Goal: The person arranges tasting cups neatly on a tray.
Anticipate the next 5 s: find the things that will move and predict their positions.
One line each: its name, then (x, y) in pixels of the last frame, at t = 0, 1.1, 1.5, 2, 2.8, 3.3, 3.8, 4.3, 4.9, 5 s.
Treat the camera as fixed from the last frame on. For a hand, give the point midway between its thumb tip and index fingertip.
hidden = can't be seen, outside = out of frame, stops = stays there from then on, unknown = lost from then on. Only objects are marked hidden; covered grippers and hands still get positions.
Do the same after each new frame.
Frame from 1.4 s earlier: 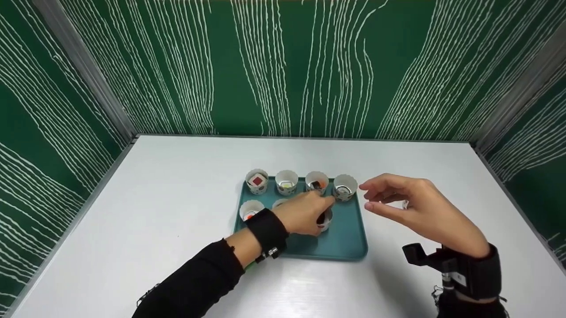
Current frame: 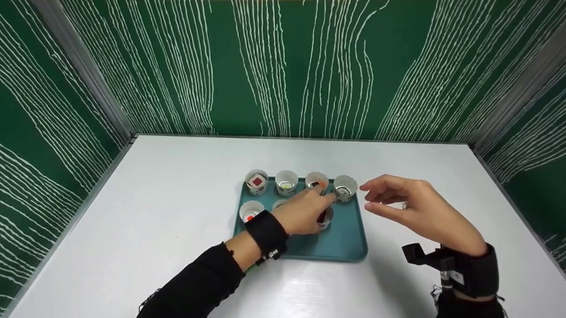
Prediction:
paper cup with black and orange sushi: hidden hidden hidden (412, 202) (418, 203) (418, 204) (413, 199) (397, 195) (369, 197) (364, 199)
left hand: (339, 213) (309, 190) (301, 190) (297, 190) (295, 187) (295, 189) (296, 189) (300, 189) (313, 197) (316, 198)
right hand: (375, 198) (367, 201) (371, 199) (407, 186) (423, 197) (424, 199) (417, 196) (401, 193) (372, 194) (366, 197)

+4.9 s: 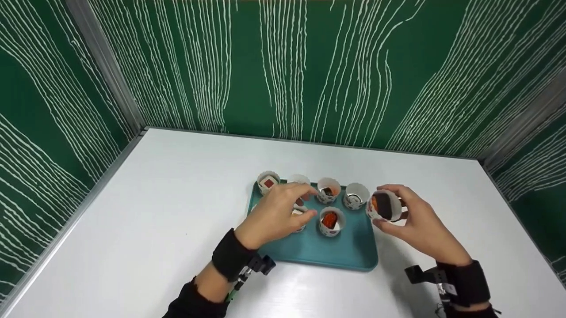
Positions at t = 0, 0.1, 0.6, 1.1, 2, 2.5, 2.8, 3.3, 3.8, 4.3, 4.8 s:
paper cup with black and orange sushi: (384, 207) (379, 208) (355, 219) (345, 222) (339, 217) (335, 218) (331, 218) (332, 223) (352, 221) (367, 226) (367, 227)
left hand: (329, 203) (333, 204) (345, 212) (347, 217) (350, 218) (350, 216) (348, 214) (349, 223) (369, 221) (382, 226) (384, 227)
right hand: (387, 204) (382, 206) (358, 216) (348, 219) (354, 221) (351, 223) (349, 224) (359, 227) (397, 213) (419, 207) (417, 208)

